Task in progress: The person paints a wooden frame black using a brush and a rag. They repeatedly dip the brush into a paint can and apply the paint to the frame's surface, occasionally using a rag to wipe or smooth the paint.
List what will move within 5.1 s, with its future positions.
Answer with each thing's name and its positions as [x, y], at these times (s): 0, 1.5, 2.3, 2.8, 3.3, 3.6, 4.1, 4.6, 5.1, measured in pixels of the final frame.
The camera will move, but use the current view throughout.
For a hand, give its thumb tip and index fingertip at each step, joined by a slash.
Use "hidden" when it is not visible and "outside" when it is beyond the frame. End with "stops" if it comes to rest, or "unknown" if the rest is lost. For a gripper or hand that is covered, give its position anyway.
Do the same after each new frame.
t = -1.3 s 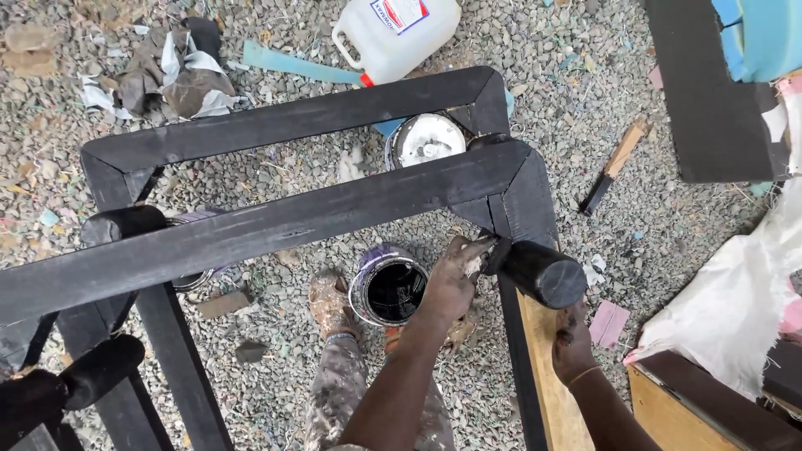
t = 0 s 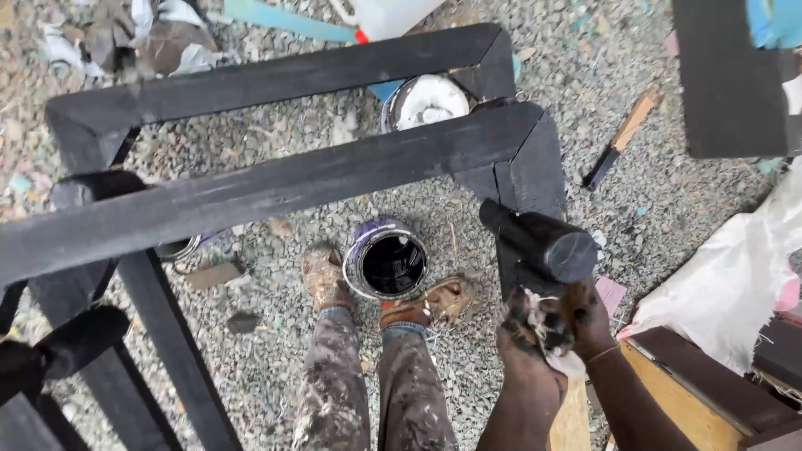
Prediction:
paint-soaked white rag: [551, 328] [509, 272] [387, 349] [391, 251] [488, 343] [589, 382] [597, 422] [555, 286] [533, 328]
left hand: [512, 303]/[538, 292] [517, 278]/[516, 278] [399, 341]/[380, 312] [400, 262]/[393, 262] [485, 315]/[492, 321] [571, 376]/[593, 362] [579, 418]/[590, 414] [550, 308]/[555, 274] [520, 356]/[534, 327]
right hand: [577, 281]/[570, 263] [630, 296]/[590, 247] [545, 315]/[565, 295] [456, 335]/[452, 320] [620, 394]/[611, 385] [616, 415]/[592, 405] [632, 436]/[611, 414] [634, 432]/[612, 412] [631, 426]/[607, 408]

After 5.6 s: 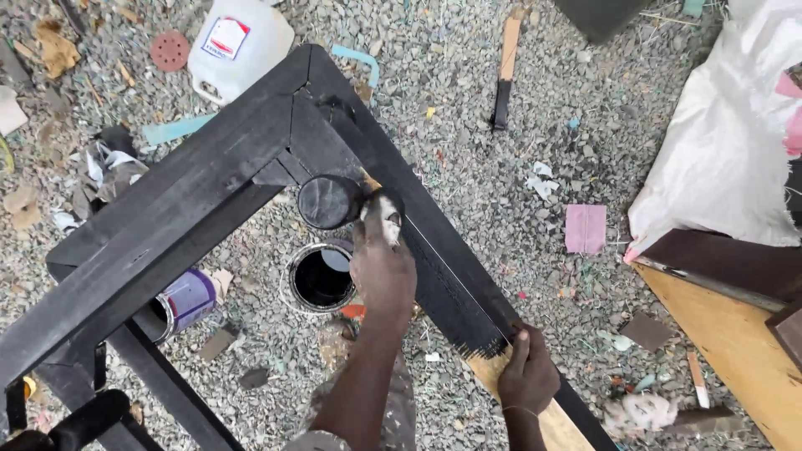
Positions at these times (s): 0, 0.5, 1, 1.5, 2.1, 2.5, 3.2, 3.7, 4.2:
paint-soaked white rag: [387, 217] [376, 140] [393, 205] [359, 145] [341, 150] [475, 325] [401, 353] [314, 286] [325, 256]
left hand: [398, 243]/[376, 203] [395, 150]/[362, 156] [410, 221]/[383, 196] [400, 177]/[395, 152] [403, 182]/[382, 173] [460, 341]/[481, 315] [404, 381]/[400, 350] [316, 300]/[313, 283] [336, 262]/[333, 267]
right hand: [529, 334]/[518, 325] [531, 330]/[525, 321] [527, 325]/[521, 323] [535, 330]/[526, 321] [555, 336]/[569, 314] [602, 350]/[572, 323] [530, 392]/[515, 371] [323, 339]/[326, 329] [354, 325]/[359, 323]

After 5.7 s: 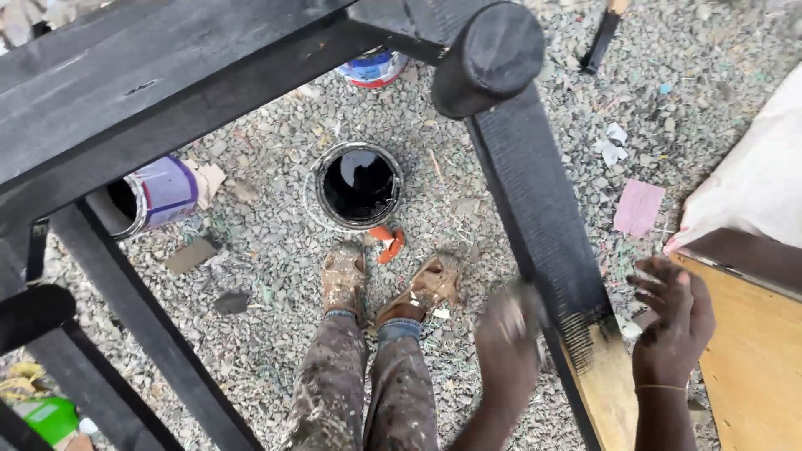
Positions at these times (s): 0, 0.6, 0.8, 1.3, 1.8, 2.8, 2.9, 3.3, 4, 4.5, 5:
paint-soaked white rag: [520, 313] [609, 376] [614, 404] [332, 244] [437, 285] [407, 368] [442, 371] [448, 323] [647, 422] [668, 442] [631, 347]
open purple can of black paint: [358, 185] [358, 185] [358, 185] [358, 185] [400, 220] [465, 356] stops
left hand: [535, 292]/[531, 283] [613, 387]/[615, 358] [589, 423]/[611, 398] [314, 229]/[326, 235] [432, 267]/[407, 268] [421, 364]/[407, 362] [447, 375]/[442, 367] [454, 334]/[446, 327] [653, 434]/[651, 406] [655, 428]/[672, 416] [615, 356]/[635, 351]
right hand: [682, 275]/[652, 268] [704, 341]/[655, 323] [707, 344]/[662, 325] [678, 327]/[645, 323] [681, 328]/[645, 323] outside/[665, 446] outside/[665, 446] [678, 448]/outside outside/[666, 449] outside/[685, 450] outside/[683, 448]

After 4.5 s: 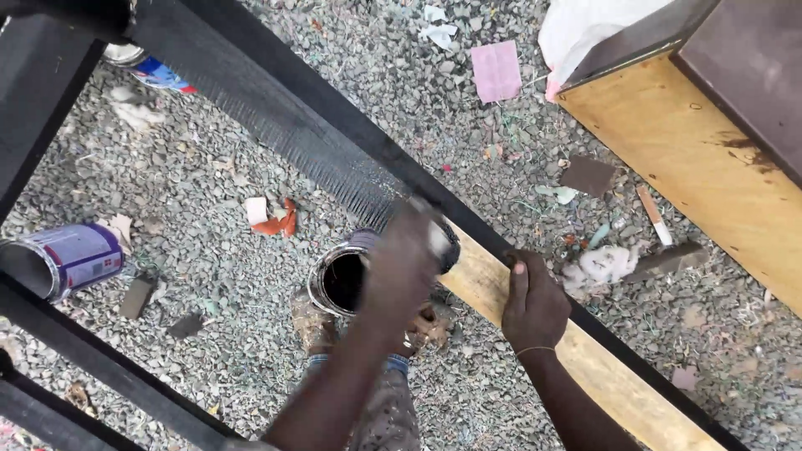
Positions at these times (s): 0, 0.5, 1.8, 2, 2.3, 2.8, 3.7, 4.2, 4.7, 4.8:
paint-soaked white rag: [437, 241] [358, 169] [358, 130] [472, 228] [261, 48] [448, 289] [369, 297] [556, 317] [621, 366] [630, 363]
left hand: [416, 233]/[428, 214] [351, 185]/[361, 170] [410, 150]/[391, 160] [511, 250]/[500, 246] [276, 76]/[262, 64] [447, 310]/[445, 274] [359, 282]/[366, 296] [560, 332]/[562, 323] [600, 370]/[605, 352] [607, 365]/[610, 344]
right hand: [517, 261]/[507, 251] [521, 262]/[508, 250] [531, 258]/[548, 231] [543, 261]/[560, 232] [535, 258]/[559, 228] [534, 266]/[546, 239] [533, 278]/[543, 250] [664, 349]/[656, 336] [690, 373]/[685, 342] [694, 378]/[689, 345]

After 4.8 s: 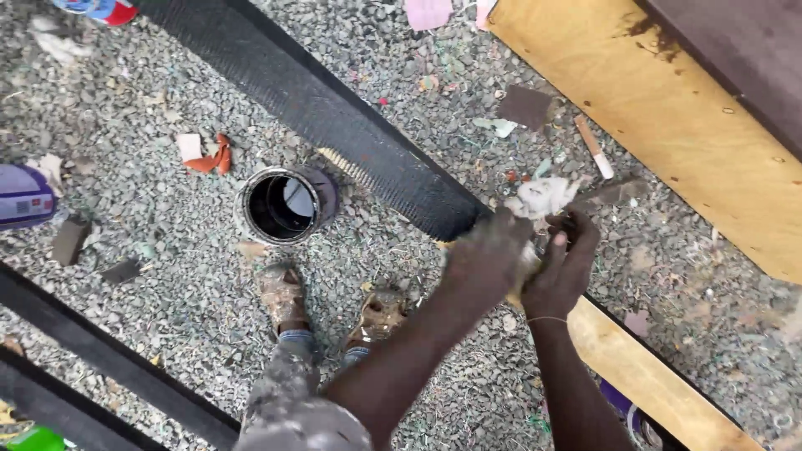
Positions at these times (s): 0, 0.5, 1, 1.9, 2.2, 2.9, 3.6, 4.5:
paint-soaked white rag: [523, 248] [489, 256] [435, 238] [478, 192] [255, 6] [271, 140] [334, 218] [247, 259]
left hand: [502, 253]/[503, 228] [465, 273]/[485, 250] [407, 255]/[416, 226] [525, 209]/[511, 213] [265, 48]/[257, 32] [261, 139]/[260, 122] [330, 191]/[332, 190] [261, 262]/[229, 225]
right hand: [565, 236]/[569, 211] [553, 228]/[553, 212] [546, 223]/[548, 209] [579, 226]/[597, 198] [549, 225]/[576, 196] [554, 218]/[568, 216] [532, 222]/[538, 217] [411, 311]/[439, 290]

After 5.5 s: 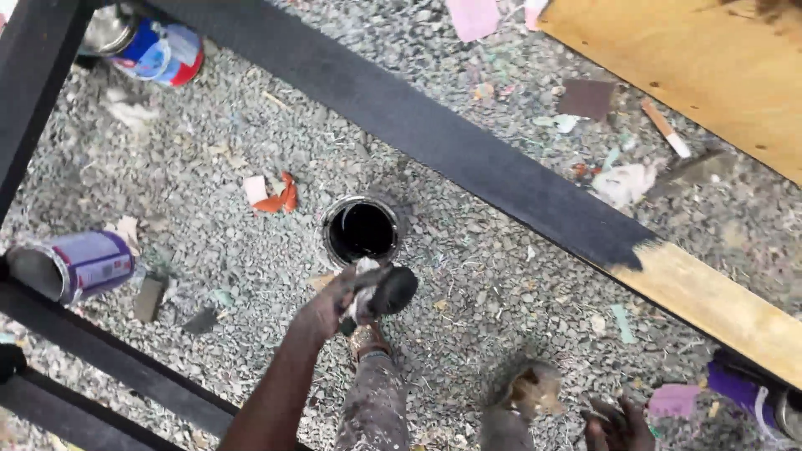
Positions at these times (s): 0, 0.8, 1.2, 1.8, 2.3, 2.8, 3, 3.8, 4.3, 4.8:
paint-soaked white rag: [380, 291] [626, 251] [692, 263] [650, 259] [698, 327] outside [675, 356] [363, 222] [533, 347] outside
left hand: [375, 273]/[364, 274] [646, 255]/[647, 241] [684, 274]/[688, 256] [654, 282]/[667, 267] [685, 356]/[697, 317] [780, 368]/[777, 355] [686, 377]/[655, 335] [359, 221]/[371, 230] [535, 330]/[529, 317] outside
right hand: [595, 423]/[624, 401] outside outside outside outside outside outside [415, 294]/[412, 289] [740, 402]/[715, 379] outside

